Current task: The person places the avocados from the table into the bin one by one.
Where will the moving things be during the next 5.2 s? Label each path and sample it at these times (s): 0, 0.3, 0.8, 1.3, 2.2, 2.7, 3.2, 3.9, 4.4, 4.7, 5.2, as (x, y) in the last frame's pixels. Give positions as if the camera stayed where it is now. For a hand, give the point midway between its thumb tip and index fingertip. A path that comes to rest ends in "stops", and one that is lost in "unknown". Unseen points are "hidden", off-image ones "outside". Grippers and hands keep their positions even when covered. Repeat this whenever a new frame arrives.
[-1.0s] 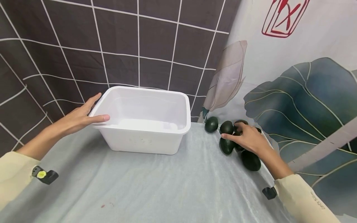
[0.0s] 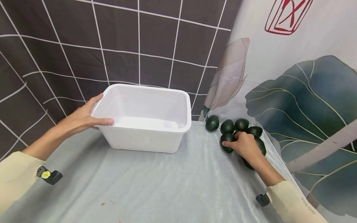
dark green avocado: (227, 143) (226, 142) (224, 139) (221, 135) (221, 118) (218, 109) (211, 101) (200, 92) (187, 90) (181, 90) (175, 98)
right hand: (232, 145) (231, 145) (226, 144) (224, 135) (225, 118) (222, 108) (216, 100) (204, 92) (191, 89) (184, 89) (180, 91)

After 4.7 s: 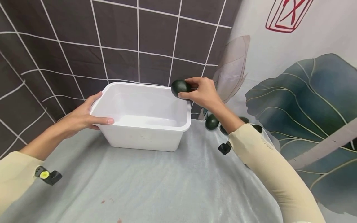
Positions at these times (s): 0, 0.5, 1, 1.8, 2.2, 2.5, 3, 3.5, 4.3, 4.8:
dark green avocado: (181, 89) (175, 97) (173, 124) stops
right hand: (184, 88) (179, 90) (184, 91) (196, 95) (201, 100) (204, 104) (208, 109) (211, 112) (217, 115) (221, 117)

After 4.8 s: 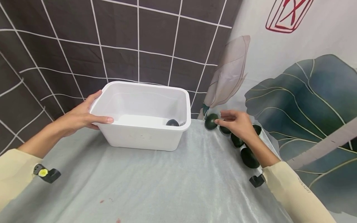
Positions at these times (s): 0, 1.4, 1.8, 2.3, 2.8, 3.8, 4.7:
dark green avocado: (250, 158) (250, 158) (250, 158) (250, 158) (250, 158) (250, 159) (245, 151)
right hand: (220, 117) (234, 125) (239, 129) (244, 135) (250, 141) (258, 156) (253, 153)

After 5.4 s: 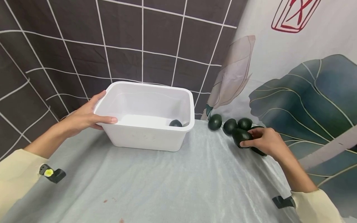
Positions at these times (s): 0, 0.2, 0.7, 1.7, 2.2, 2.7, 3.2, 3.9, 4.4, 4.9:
dark green avocado: (243, 138) (240, 134) (236, 124) (226, 115) (222, 110) (219, 108) (217, 105) (213, 100) (206, 97) (199, 93)
right hand: (249, 139) (246, 135) (242, 125) (230, 116) (226, 112) (223, 109) (221, 106) (217, 101) (210, 98) (204, 94)

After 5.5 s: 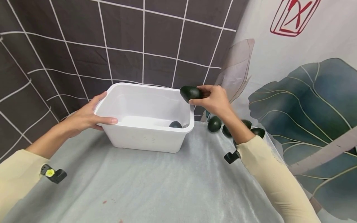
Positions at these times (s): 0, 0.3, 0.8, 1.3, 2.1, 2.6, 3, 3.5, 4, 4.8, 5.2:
dark green avocado: (191, 94) (187, 94) (184, 94) (184, 93) (133, 122) stops
right hand: (196, 95) (193, 95) (188, 94) (186, 93) (192, 95) (198, 97) (202, 101) (207, 105) (214, 110) (223, 117) (227, 121)

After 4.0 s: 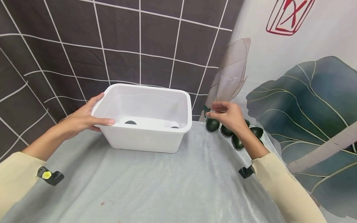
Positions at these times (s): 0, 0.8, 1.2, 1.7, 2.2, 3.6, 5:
right hand: (212, 109) (221, 117) (224, 120) (230, 125) (236, 128) (256, 136) (263, 147)

